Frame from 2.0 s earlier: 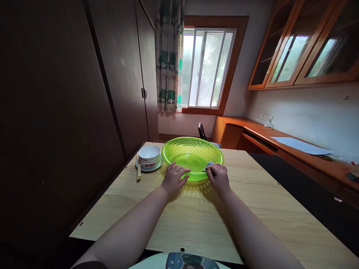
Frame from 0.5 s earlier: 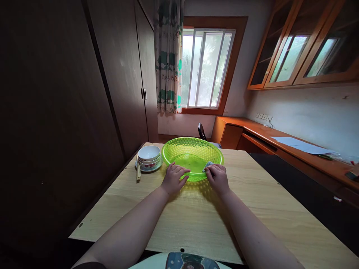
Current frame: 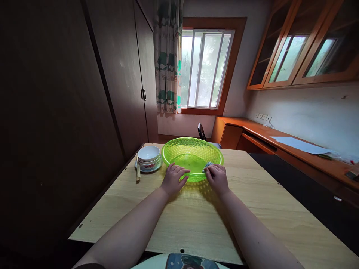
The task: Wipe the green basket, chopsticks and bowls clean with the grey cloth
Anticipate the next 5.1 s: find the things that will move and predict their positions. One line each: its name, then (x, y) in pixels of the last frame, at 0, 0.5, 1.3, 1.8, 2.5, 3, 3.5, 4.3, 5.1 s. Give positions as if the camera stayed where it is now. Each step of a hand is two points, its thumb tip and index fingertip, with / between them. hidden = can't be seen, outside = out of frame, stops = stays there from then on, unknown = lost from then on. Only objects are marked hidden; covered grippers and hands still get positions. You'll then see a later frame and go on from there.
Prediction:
grey cloth: (208, 165) (208, 166) (208, 166) (207, 165) (206, 166) (205, 167) (206, 173) (205, 170) (206, 167)

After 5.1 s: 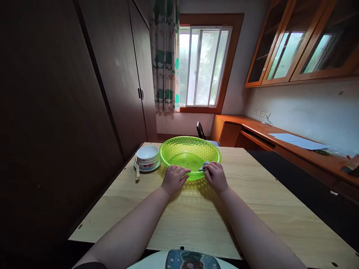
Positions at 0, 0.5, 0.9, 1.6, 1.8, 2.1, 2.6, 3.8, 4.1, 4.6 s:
grey cloth: (205, 165) (210, 161) (202, 165) (202, 166) (204, 167) (206, 165) (209, 163) (205, 165) (214, 158) (213, 158)
right hand: (205, 168)/(202, 169) (214, 163)/(210, 165) (201, 170)/(198, 170) (201, 170)/(198, 171) (205, 168)/(202, 169) (207, 167)/(203, 169) (211, 164)/(207, 166) (205, 167)/(202, 169) (216, 162)/(211, 163) (215, 162)/(211, 162)

